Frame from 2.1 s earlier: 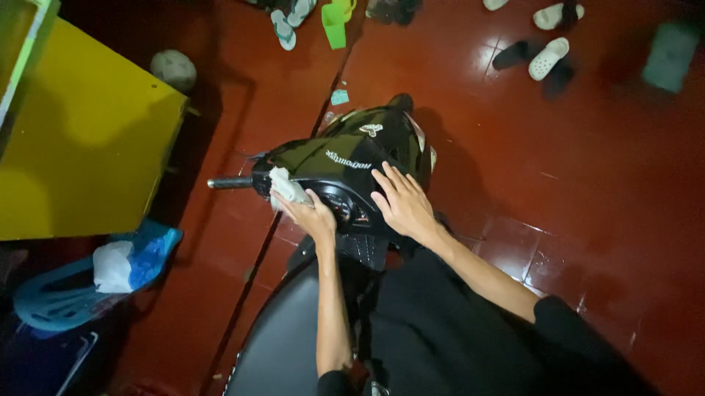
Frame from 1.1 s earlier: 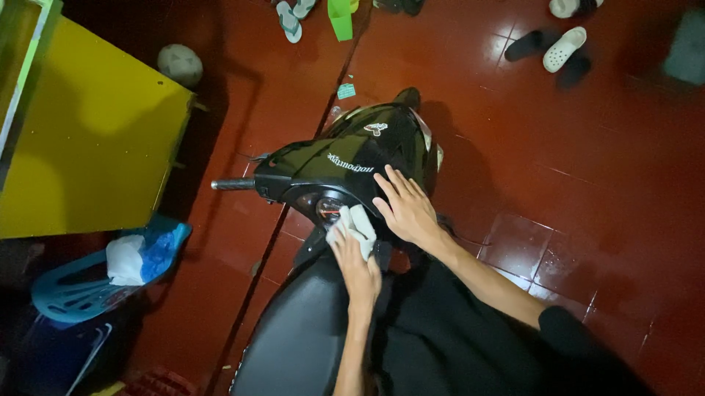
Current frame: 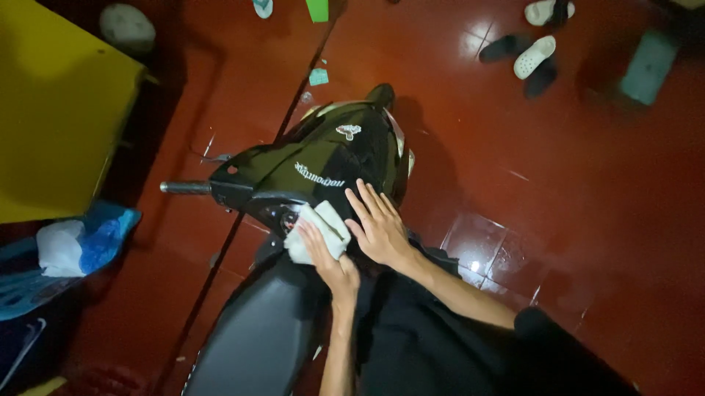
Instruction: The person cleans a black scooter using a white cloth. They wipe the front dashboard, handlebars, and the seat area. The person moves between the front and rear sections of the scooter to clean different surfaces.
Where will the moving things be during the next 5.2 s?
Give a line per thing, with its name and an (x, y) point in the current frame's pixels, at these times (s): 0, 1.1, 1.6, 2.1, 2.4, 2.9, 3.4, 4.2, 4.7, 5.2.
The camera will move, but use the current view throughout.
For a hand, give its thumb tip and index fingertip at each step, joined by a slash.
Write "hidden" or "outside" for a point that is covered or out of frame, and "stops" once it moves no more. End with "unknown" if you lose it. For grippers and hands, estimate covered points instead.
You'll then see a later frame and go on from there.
white cleaning cloth: (318, 231) (364, 267) (349, 202) (357, 199) (324, 146) (353, 181) (356, 199) (331, 171) (362, 207) (340, 181)
left hand: (341, 256)/(313, 220) (310, 245)/(308, 228) (302, 165)/(297, 155) (287, 159)/(289, 151) (286, 161)/(284, 152) (287, 166)/(290, 161) (301, 164)/(305, 161) (300, 165)/(302, 162) (301, 165)/(307, 162) (307, 166)/(310, 162)
right hand: (347, 220)/(346, 190) (356, 263)/(354, 255) (365, 219)/(327, 190) (377, 213)/(351, 186) (326, 162)/(300, 132) (341, 195)/(330, 181) (349, 211)/(337, 192) (333, 184)/(317, 158) (375, 222)/(346, 197) (344, 199)/(325, 163)

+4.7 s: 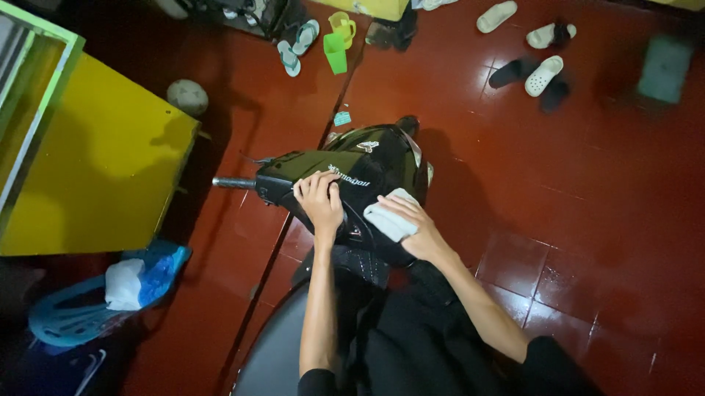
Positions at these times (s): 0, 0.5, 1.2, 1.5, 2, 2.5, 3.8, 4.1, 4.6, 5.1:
white cleaning cloth: (392, 216) (371, 194) (393, 161) (373, 200) (366, 200) (357, 275) (353, 250) (371, 286) (396, 294) (426, 219)
left hand: (336, 180)/(341, 177) (341, 181)/(344, 177) (342, 181)/(346, 178) (342, 182)/(346, 181) (340, 182)/(344, 173) (375, 272)/(368, 246) (378, 256)/(350, 242) (373, 293)/(365, 279) (397, 288)/(380, 285) (374, 255)/(370, 243)
right hand: (405, 230)/(377, 207) (374, 211)/(357, 179) (394, 176)/(389, 156) (378, 213)/(367, 212) (364, 215)/(354, 189) (378, 264)/(342, 259) (380, 231)/(378, 206) (378, 259)/(378, 227) (402, 304)/(397, 293) (424, 237)/(429, 228)

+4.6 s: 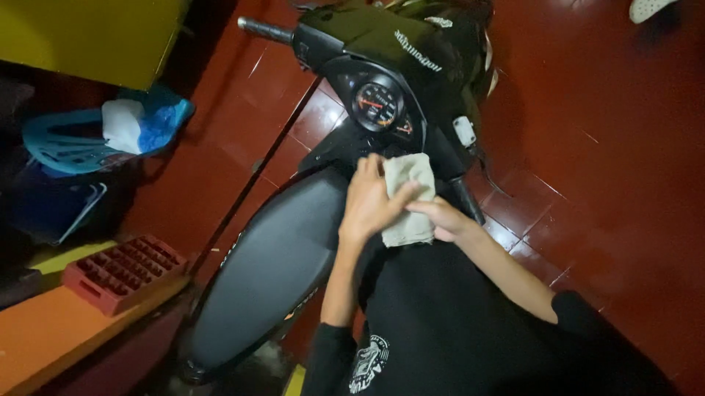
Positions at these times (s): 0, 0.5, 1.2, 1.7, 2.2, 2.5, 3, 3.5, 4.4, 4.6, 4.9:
white cleaning cloth: (408, 198) (463, 122) (463, 168) (470, 142) (492, 119) (402, 142) (379, 128) (310, 84) (248, 95) (283, 42) (334, 85)
left hand: (416, 189)/(395, 185) (394, 151)/(394, 136) (404, 165)/(399, 141) (411, 161)/(406, 136) (417, 150)/(417, 137) (407, 166)/(403, 145) (363, 136)/(363, 122) (339, 95)/(324, 89) (257, 100)/(255, 92) (300, 60)/(300, 55) (345, 113)/(338, 84)
right hand: (409, 209)/(405, 198) (456, 142)/(462, 133) (458, 191)/(467, 189) (455, 150)/(465, 157) (484, 137)/(484, 145) (413, 159)/(412, 148) (398, 111)/(401, 57) (426, 93)/(442, 52) (442, 109)/(450, 82) (441, 107)/(447, 82) (435, 100)/(437, 76)

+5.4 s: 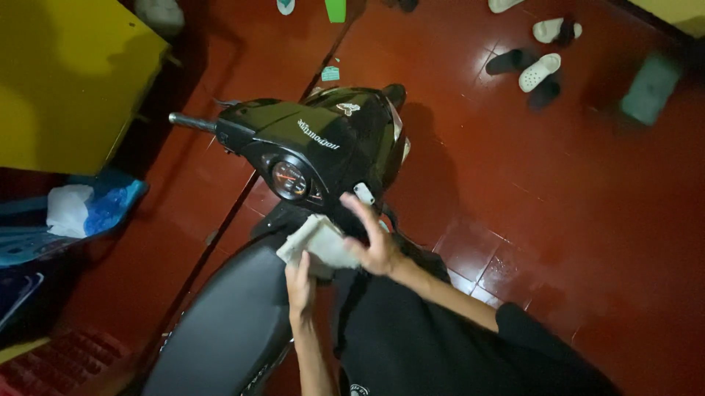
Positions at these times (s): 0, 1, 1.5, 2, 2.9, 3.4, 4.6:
white cleaning cloth: (319, 245) (320, 203) (266, 322) (288, 228) (301, 203) (216, 339) (318, 183)
left hand: (306, 254)/(311, 242) (237, 367)/(216, 365) (234, 384)/(218, 375) outside outside outside outside
right hand: (339, 241)/(347, 195) (319, 218)/(323, 224) (284, 316)/(257, 336) (285, 238)/(271, 221) (318, 208)/(300, 197) (226, 354)/(204, 345) (315, 186)/(312, 182)

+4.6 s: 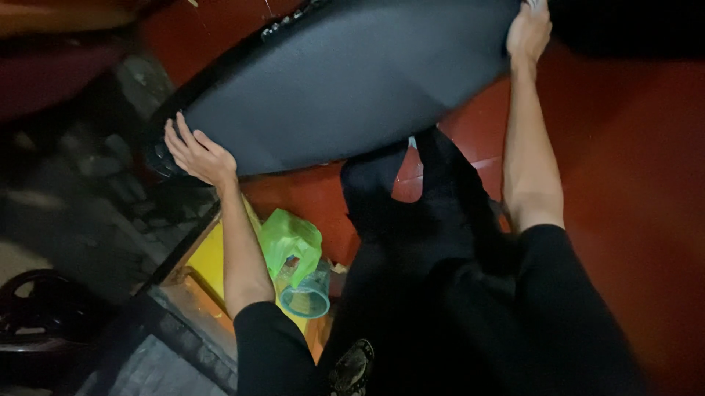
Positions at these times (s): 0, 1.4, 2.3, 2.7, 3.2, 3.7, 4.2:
white cleaning cloth: (535, 4) (307, 120) (265, 119) (470, 27) (398, 23) (336, 111) (467, 34)
left hand: (196, 132)/(178, 114) (213, 124)/(205, 110) (215, 114)/(214, 103) (219, 107)/(214, 101) (230, 114)/(203, 117) (222, 116)/(198, 119) (225, 108)/(200, 110)
right hand: (529, 5)/outside (318, 143)/(291, 121) (279, 143)/(240, 122) (465, 55)/(462, 31) (384, 43)/(384, 11) (351, 139)/(322, 119) (454, 36)/(477, 10)

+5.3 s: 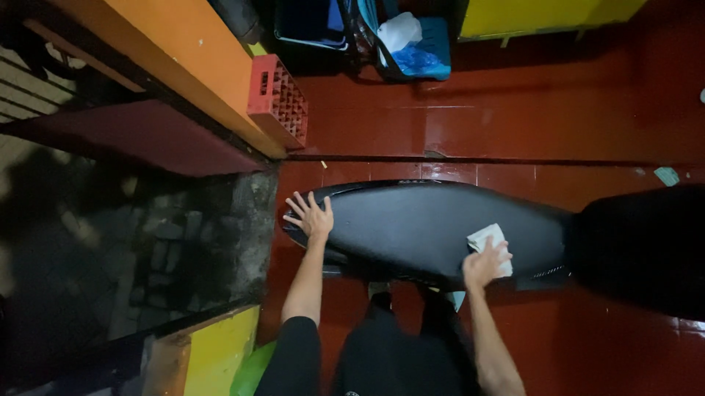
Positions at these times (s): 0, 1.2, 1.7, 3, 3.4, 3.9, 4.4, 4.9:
white cleaning cloth: (490, 249) (478, 217) (415, 226) (678, 246) outside outside outside outside
left hand: (327, 198)/(309, 192) (368, 203)/(338, 191) (384, 207)/(375, 199) (656, 214)/(669, 190) (644, 220)/(658, 194) (688, 167)/(695, 156) (693, 179)/(702, 163) (688, 179)/(698, 159)
right hand: (476, 253)/(490, 234) (482, 230)/(485, 216) (427, 208)/(426, 216) (654, 263)/(684, 250) outside outside outside (692, 208)/(696, 209)

